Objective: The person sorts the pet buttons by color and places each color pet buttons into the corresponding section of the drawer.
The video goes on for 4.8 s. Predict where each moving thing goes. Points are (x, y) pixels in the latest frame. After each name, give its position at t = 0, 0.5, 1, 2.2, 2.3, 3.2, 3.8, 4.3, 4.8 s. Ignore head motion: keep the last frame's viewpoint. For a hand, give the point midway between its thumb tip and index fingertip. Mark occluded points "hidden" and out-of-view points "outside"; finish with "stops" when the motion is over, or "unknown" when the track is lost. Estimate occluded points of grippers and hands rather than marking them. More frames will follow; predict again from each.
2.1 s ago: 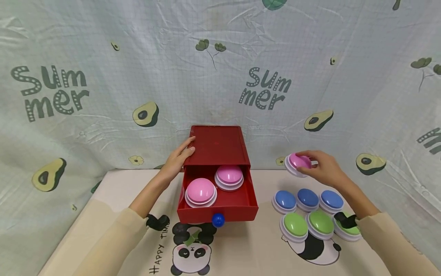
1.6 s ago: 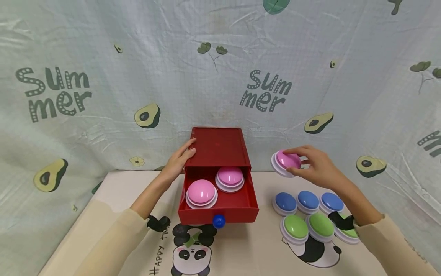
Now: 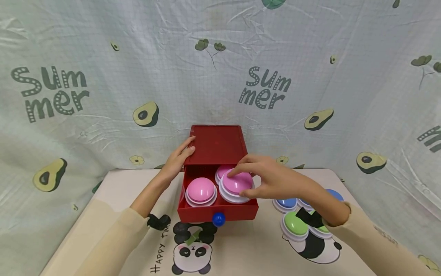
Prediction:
right hand: (232, 187) (228, 192) (226, 191) (229, 194) (229, 194) (228, 191) (229, 196) (231, 226) (221, 227)

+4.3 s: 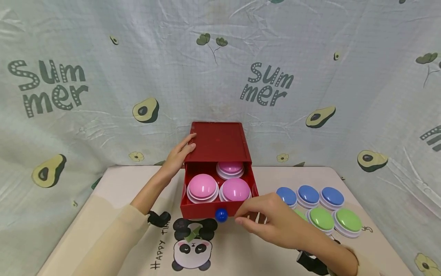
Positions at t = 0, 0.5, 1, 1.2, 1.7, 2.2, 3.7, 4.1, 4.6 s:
red drawer with blue knob: (220, 196) (220, 196) (220, 196) (220, 196) (219, 194) (218, 187) (218, 170) stops
right hand: (232, 223) (222, 224) (217, 226) (217, 224) (217, 221) (216, 208) (214, 180) (215, 184) (214, 195)

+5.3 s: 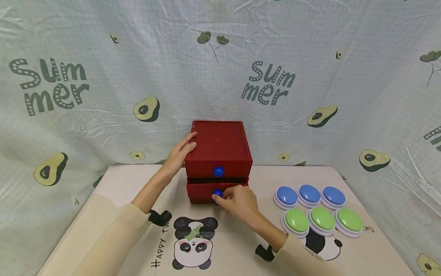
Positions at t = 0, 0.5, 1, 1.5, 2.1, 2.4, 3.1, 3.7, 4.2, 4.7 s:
red drawer with blue knob: (217, 191) (217, 196) (217, 201) (217, 203) stops
right hand: (214, 200) (215, 213) (214, 225) (214, 229) (213, 236) (213, 236) (232, 214) (266, 180) (278, 191) (278, 197)

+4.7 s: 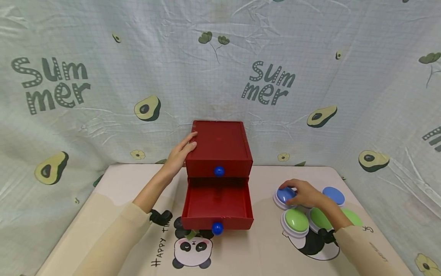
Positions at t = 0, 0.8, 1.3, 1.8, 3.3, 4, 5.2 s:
blue pet button: (285, 197) (285, 197) (285, 195) (283, 185) (237, 191) (212, 202) (203, 202)
right hand: (279, 196) (278, 197) (280, 193) (277, 184) (231, 195) (206, 206) (197, 204)

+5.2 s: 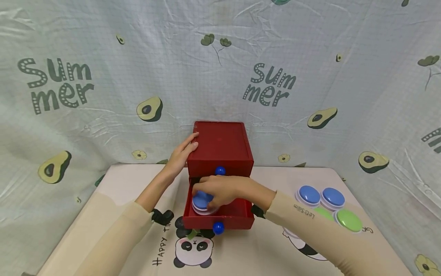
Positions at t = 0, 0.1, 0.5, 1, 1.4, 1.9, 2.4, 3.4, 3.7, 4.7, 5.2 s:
right hand: (198, 204) (198, 203) (199, 203) (200, 206) (201, 207) (201, 206) (200, 204) (263, 177) (285, 179) (302, 195) (302, 195)

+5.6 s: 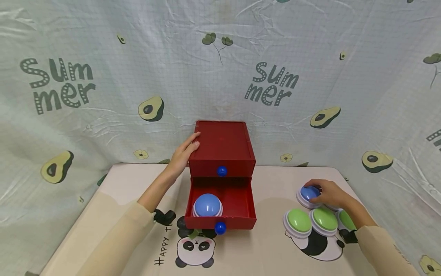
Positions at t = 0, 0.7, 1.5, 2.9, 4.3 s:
blue pet button: (309, 195) (303, 191) (282, 182) (235, 195) (233, 197)
right hand: (303, 195) (297, 189) (277, 182) (229, 197) (228, 199)

